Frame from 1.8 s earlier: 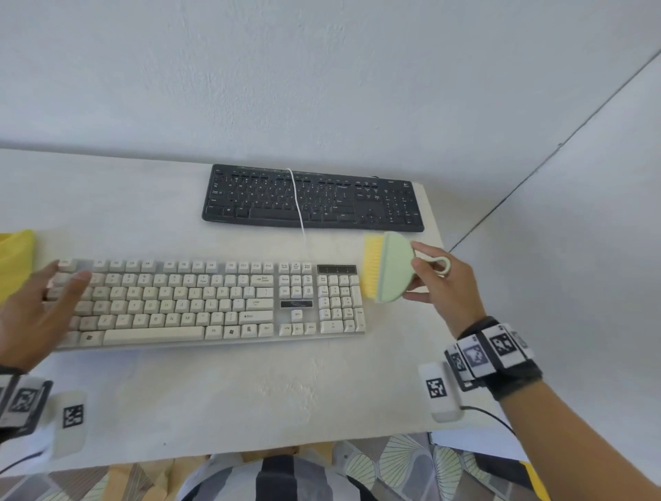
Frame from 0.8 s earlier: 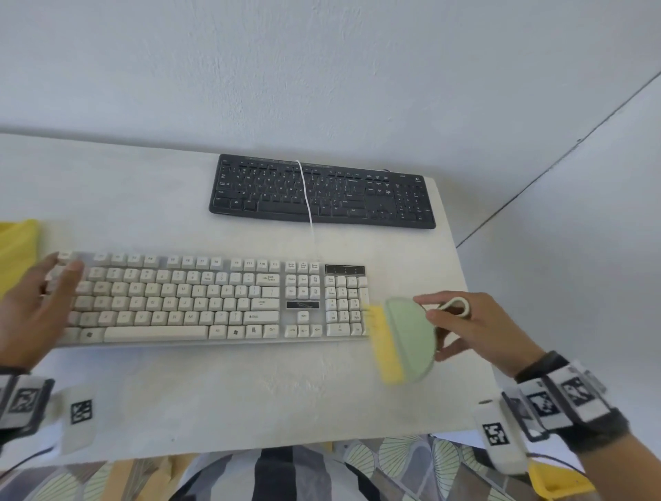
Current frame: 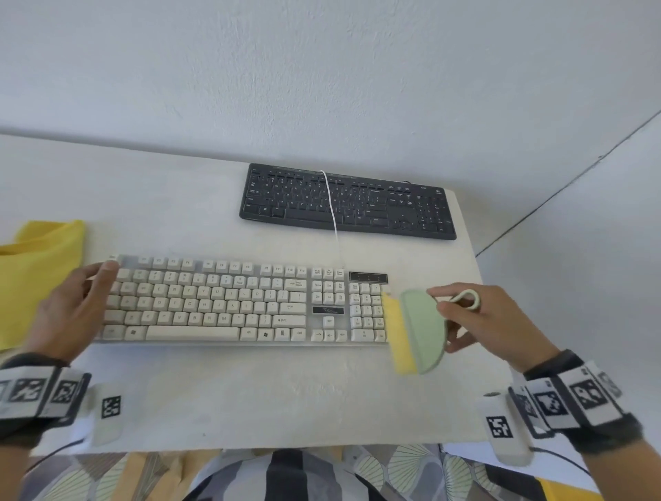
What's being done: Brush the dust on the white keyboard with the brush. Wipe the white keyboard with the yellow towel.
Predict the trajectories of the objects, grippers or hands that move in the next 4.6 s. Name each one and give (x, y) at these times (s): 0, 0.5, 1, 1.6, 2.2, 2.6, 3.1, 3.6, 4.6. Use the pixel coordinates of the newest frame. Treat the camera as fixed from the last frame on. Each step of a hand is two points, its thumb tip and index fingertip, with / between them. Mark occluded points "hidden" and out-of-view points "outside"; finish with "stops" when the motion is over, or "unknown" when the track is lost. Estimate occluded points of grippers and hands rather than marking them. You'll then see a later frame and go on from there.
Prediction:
green hand brush with yellow bristles: (420, 331) (334, 300) (361, 295) (354, 245) (349, 300) (352, 296) (354, 333) (251, 291) outside
yellow towel: (33, 274) (33, 274) (33, 274) (33, 274) (33, 274) (33, 274) (33, 274) (33, 274) outside
left hand: (105, 261)/(113, 267) (96, 256)/(109, 269) (88, 260)/(111, 274) (85, 260)/(105, 271) (84, 259)/(108, 269) (96, 262)/(115, 273) (100, 254)/(111, 304) (81, 279)/(69, 265) outside
right hand: (441, 303)/(426, 295) (348, 294)/(328, 292) (365, 282)/(346, 280) (370, 238)/(370, 218) (362, 281)/(358, 264) (365, 279)/(362, 260) (371, 305)/(361, 297) (290, 281)/(289, 284) (26, 289)/(21, 243)

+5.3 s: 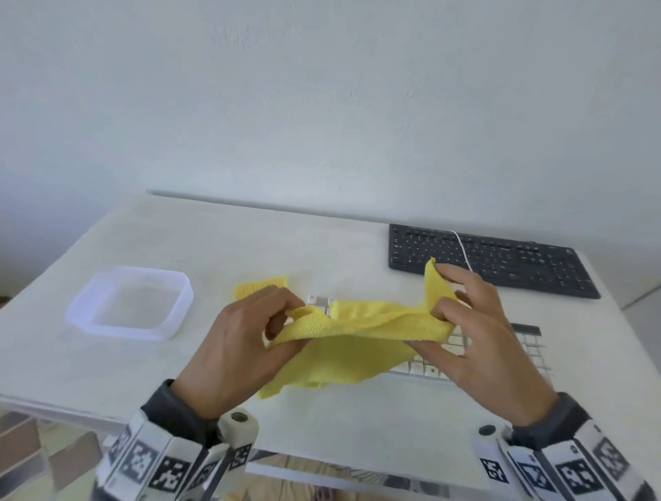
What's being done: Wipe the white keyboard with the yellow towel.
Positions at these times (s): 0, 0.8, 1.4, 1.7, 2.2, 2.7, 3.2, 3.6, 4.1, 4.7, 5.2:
yellow towel: (351, 339) (455, 418) (410, 398) (416, 399) (402, 386) (398, 379) (411, 380) (388, 373) (389, 370) (396, 373) (382, 380)
white keyboard: (426, 356) (426, 356) (426, 356) (426, 356) (426, 336) (427, 335) (422, 338) stops
left hand: (307, 334)/(302, 326) (390, 340)/(370, 331) (332, 320)/(313, 307) (334, 290)/(309, 288) (303, 274)/(335, 290) (304, 280)/(342, 282) (297, 281)/(337, 286) (286, 285)/(327, 287) (294, 287)/(335, 290) (292, 283)/(331, 291) (286, 285)/(324, 291)
right hand: (409, 341)/(432, 340) (580, 384)/(581, 381) (408, 354)/(415, 318) (385, 353)/(400, 313) (357, 363)/(374, 306) (331, 357)/(352, 302) (356, 366)/(370, 311) (322, 363)/(338, 307) (309, 361)/(318, 311) (331, 369)/(347, 312) (359, 321)/(354, 289)

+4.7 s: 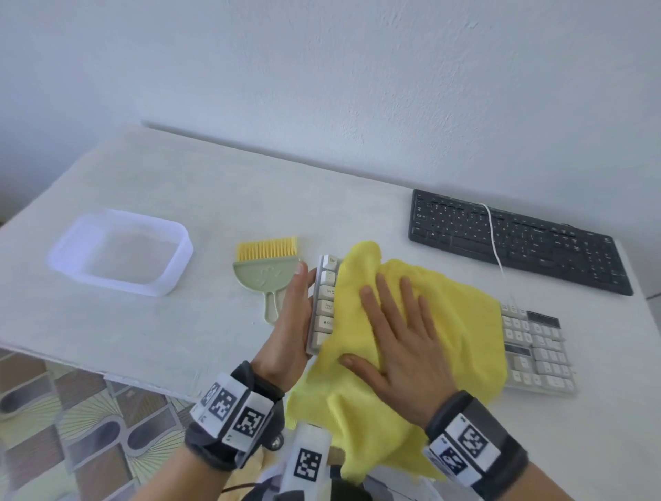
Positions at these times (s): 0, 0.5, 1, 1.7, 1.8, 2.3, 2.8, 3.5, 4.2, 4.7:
yellow towel: (403, 351) (390, 357) (391, 355) (398, 356) (397, 356) (427, 354) (420, 359) (437, 361) (431, 362) (437, 361)
white keyboard: (446, 331) (446, 330) (444, 333) (447, 333) (446, 334) (448, 330) (442, 333) (425, 331) stops
left hand: (308, 256)/(349, 265) (300, 256)/(341, 264) (297, 269)/(345, 269) (301, 273)/(348, 270) (297, 272)/(347, 274) (295, 253)/(337, 261) (281, 255)/(326, 266) (276, 253)/(313, 267) (274, 262)/(313, 265) (273, 264)/(310, 267)
right hand: (342, 352)/(364, 290) (380, 305)/(377, 267) (324, 304)/(339, 260) (323, 323)/(319, 277) (320, 348)/(318, 288) (367, 350)/(371, 298) (373, 362)/(374, 305) (398, 366)/(392, 321) (375, 303)/(385, 281) (384, 310)/(397, 268)

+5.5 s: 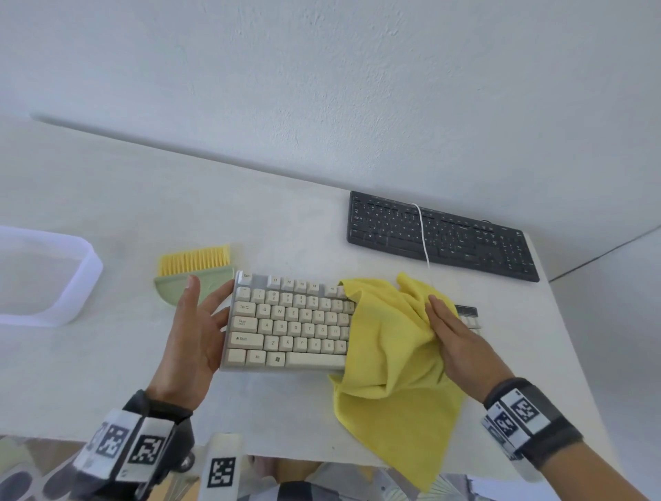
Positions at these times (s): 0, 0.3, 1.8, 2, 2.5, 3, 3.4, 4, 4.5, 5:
yellow towel: (401, 367) (397, 367) (396, 376) (399, 375) (403, 372) (401, 375) (406, 378) (408, 387) (423, 387) (416, 387)
white keyboard: (357, 331) (357, 330) (302, 331) stops
left hand: (194, 278)/(243, 275) (207, 270)/(244, 270) (150, 268)/(196, 279) (151, 269)/(197, 280) (157, 263)/(198, 276) (159, 264)/(196, 276) stops
right hand: (446, 346)/(429, 306) (388, 349)/(388, 305) (395, 341)/(421, 306) (402, 345)/(424, 309) (381, 342)/(428, 311) (376, 344)/(424, 313) (403, 344)/(415, 311) (410, 384)/(399, 345) (419, 392)/(412, 352) (398, 388)/(401, 382)

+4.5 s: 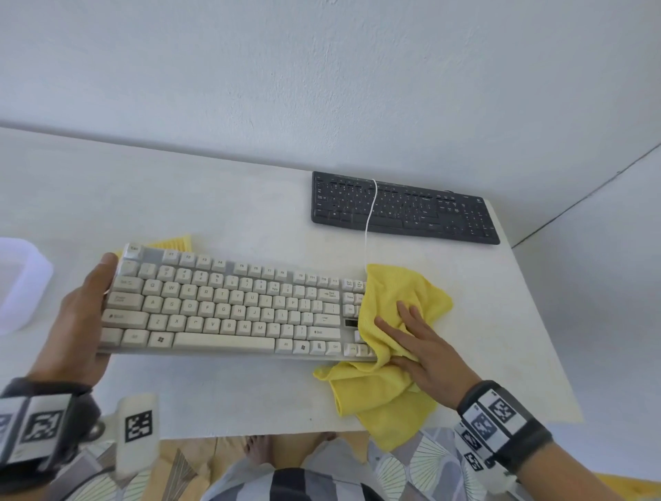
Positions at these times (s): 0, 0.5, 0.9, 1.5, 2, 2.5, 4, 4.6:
yellow towel: (393, 351) (385, 352) (380, 356) (373, 341) (375, 347) (378, 343) (389, 346) (322, 349)
white keyboard: (268, 310) (269, 310) (267, 312) (269, 309) (269, 314) (272, 311) (281, 311) (308, 316)
left hand: (109, 255)/(153, 268) (107, 257)/(153, 268) (101, 259)/(150, 267) (101, 255)/(153, 265) (106, 272)/(153, 278) (107, 263)/(153, 271) (117, 261)/(160, 274) (146, 273)/(195, 281)
right hand: (390, 356)/(379, 319) (368, 354)/(372, 349) (343, 353)/(346, 344) (341, 322)/(344, 281) (368, 317)/(354, 289) (377, 311)/(373, 287) (356, 358)/(344, 317) (302, 366)/(320, 295)

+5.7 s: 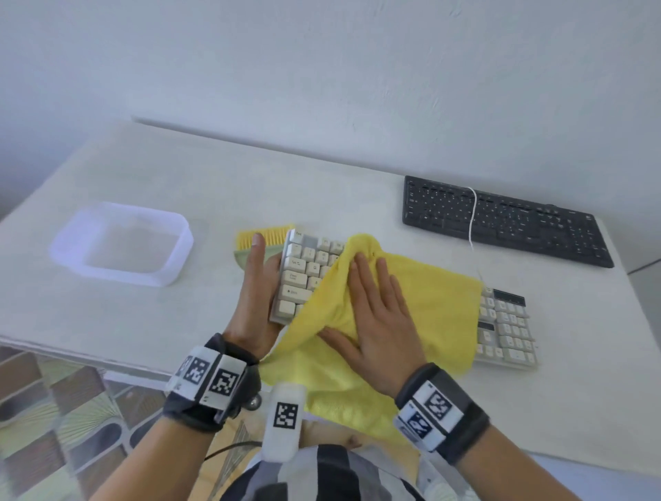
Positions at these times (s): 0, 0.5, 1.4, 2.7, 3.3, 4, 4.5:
yellow towel: (377, 333) (367, 321) (484, 366) (510, 351) (506, 350) (509, 352) (509, 358)
white keyboard: (411, 306) (397, 301) (401, 297) (390, 297) (399, 298) stops
left hand: (264, 234)/(323, 249) (253, 231)/(305, 245) (278, 232)/(309, 243) (255, 236)/(301, 251) (278, 236)/(316, 254) (286, 240)/(312, 250) (281, 236)/(311, 252)
right hand: (322, 325)/(352, 267) (350, 333)/(349, 283) (524, 359)/(495, 346) (492, 316)/(509, 289) (482, 316)/(499, 290) (484, 324)/(500, 291) (489, 329)/(500, 296)

